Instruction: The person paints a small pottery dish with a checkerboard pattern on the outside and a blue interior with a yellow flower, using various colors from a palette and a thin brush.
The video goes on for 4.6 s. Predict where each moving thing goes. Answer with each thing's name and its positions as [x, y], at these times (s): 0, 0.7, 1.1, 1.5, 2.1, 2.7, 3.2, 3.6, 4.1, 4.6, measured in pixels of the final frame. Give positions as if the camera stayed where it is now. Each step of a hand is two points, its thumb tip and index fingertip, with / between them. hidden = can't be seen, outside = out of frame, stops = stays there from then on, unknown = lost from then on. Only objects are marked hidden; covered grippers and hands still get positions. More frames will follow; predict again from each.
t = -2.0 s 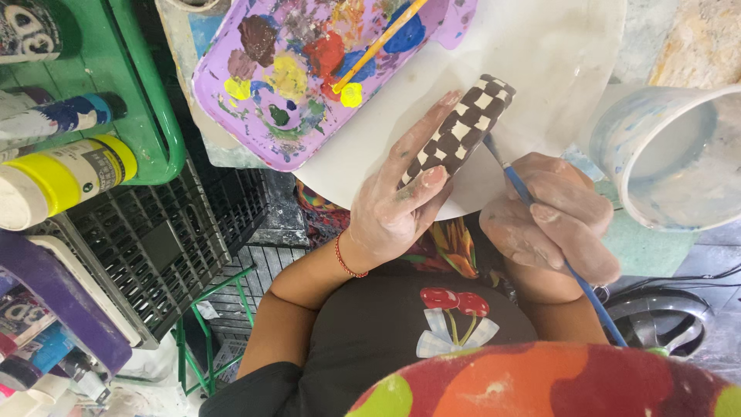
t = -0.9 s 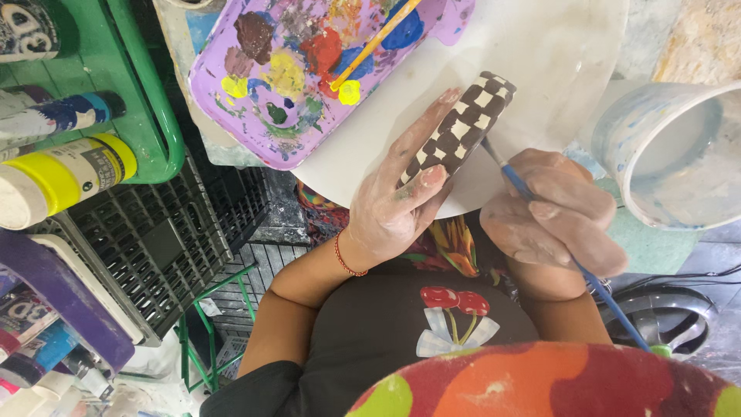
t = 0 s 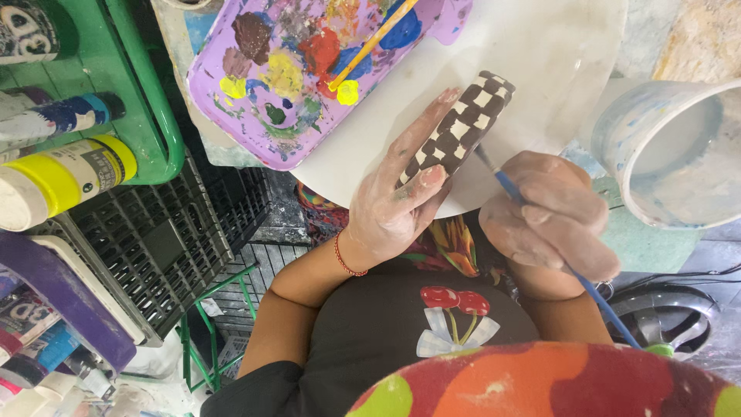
checkered pottery dish with blue interior: [459, 129] [462, 129] [462, 128] [462, 127] [461, 126] [449, 118] [448, 115] [452, 113] [462, 106] [463, 104]
thin blue-handled paintbrush: [552, 239] [552, 241] [560, 236] [550, 240] [543, 240] [535, 231] [551, 230] [567, 236] [528, 225] [533, 225]
left hand: [452, 169]/[448, 167] [452, 166]/[454, 163] [453, 166]/[456, 163] [452, 166]/[455, 164] [452, 166]/[454, 163] [459, 169]/[411, 128] [460, 168]/[414, 127] [460, 170]/[424, 129] [448, 173]/[437, 129] [452, 166]/[442, 141]
right hand: [527, 183]/[546, 201] [518, 200]/[526, 212] [529, 192]/[539, 209] [531, 200]/[541, 211] [504, 201]/[534, 212] [520, 229]/[555, 215] [526, 214]/[567, 194] [541, 212]/[574, 190] [514, 209]/[540, 199] [517, 191]/[547, 200]

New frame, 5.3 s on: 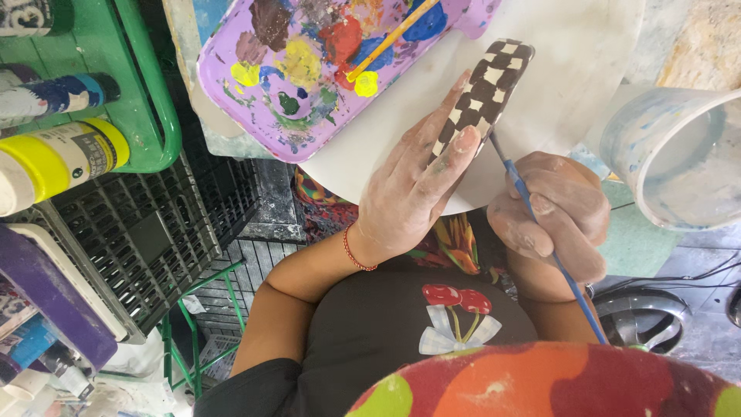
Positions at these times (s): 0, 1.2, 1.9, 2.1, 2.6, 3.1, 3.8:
thin blue-handled paintbrush: [543, 228] [551, 231] [593, 235] [577, 232] [565, 230] [557, 228] [553, 229]
left hand: [455, 161]/[463, 135] [464, 160]/[471, 145] [458, 171]/[459, 121] [463, 162]/[463, 132] [466, 161]/[470, 126] [468, 156]/[465, 129] [469, 155]/[464, 126]
right hand: [528, 206]/[557, 205] [535, 187]/[562, 195] [602, 236]/[608, 196] [580, 245]/[591, 208] [552, 208]/[575, 193] [535, 186]/[554, 190] [535, 209]/[563, 203]

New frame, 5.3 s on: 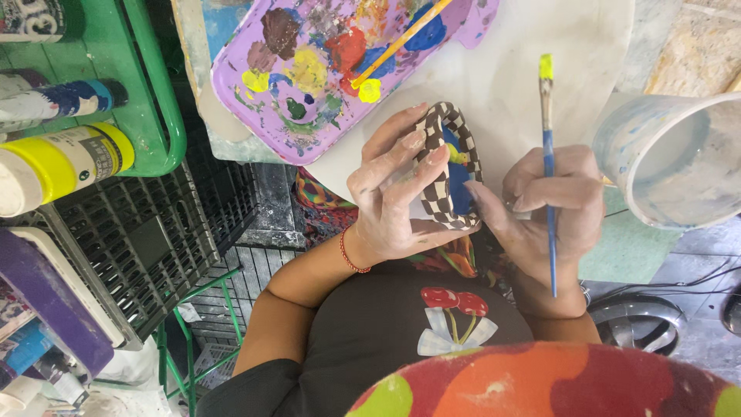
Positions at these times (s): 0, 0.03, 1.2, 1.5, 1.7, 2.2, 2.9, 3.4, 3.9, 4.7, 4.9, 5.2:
checkered pottery dish with blue interior: [452, 164] [452, 164] [450, 164] [451, 164] [451, 165] [445, 153] [433, 157] stops
thin blue-handled paintbrush: [549, 175] [548, 172] [577, 182] [590, 194] [599, 202] [583, 225] [572, 227] [566, 241] [570, 240] [579, 234] [575, 230] [579, 234]
left hand: [489, 205]/[442, 153] [489, 205]/[443, 153] [489, 208]/[444, 155] [487, 206]/[446, 156] [488, 206]/[445, 157] [474, 194]/[408, 114] [472, 185]/[371, 146] [469, 178]/[368, 178] [469, 184]/[390, 194] [474, 184]/[386, 182] [477, 189]/[393, 180] [474, 192]/[404, 175]
right hand: [468, 184]/[533, 192] [467, 184]/[531, 191] [522, 237]/[560, 199] [530, 248]/[563, 212] [535, 243]/[565, 212] [541, 225]/[561, 214] [564, 197]/[567, 206] [558, 230]/[565, 214] [556, 233]/[573, 213] [570, 220]/[572, 196] [558, 211]/[576, 201] [572, 212]/[591, 194]

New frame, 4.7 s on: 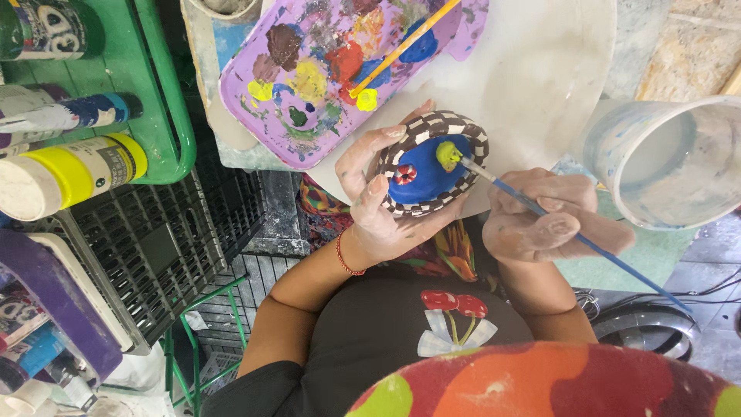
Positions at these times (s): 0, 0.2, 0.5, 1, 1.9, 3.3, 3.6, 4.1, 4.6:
thin blue-handled paintbrush: [571, 233] [566, 229] [572, 234] [571, 229] [569, 239] [556, 244] [564, 247] [539, 243] [559, 243]
left hand: [470, 187]/[384, 180] [473, 191]/[389, 178] [471, 194]/[401, 175] [434, 212]/[407, 149] [471, 192]/[395, 184] [471, 196]/[381, 167] [472, 195]/[383, 165] [473, 195]/[377, 163] [474, 194]/[378, 155]
right hand: [560, 219]/[565, 198] [549, 211]/[568, 202] [563, 212]/[583, 196] [564, 223]/[580, 206] [573, 229]/[577, 207] [552, 242]/[559, 228] [569, 239]/[558, 212] [539, 239]/[522, 219] [578, 228]/[565, 208]

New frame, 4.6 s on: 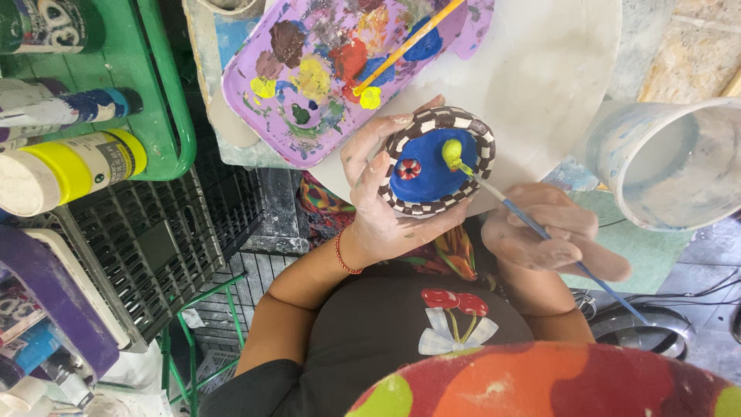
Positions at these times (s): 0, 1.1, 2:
checkered pottery dish with blue interior: [438, 161] [428, 196] [430, 192]
thin blue-handled paintbrush: [555, 244] [512, 88] [521, 100]
left hand: [473, 194]/[384, 152] [458, 236]/[408, 199] [454, 231]/[400, 201]
right hand: [573, 230]/[560, 210] [466, 79]/[487, 87] [462, 80]/[492, 83]

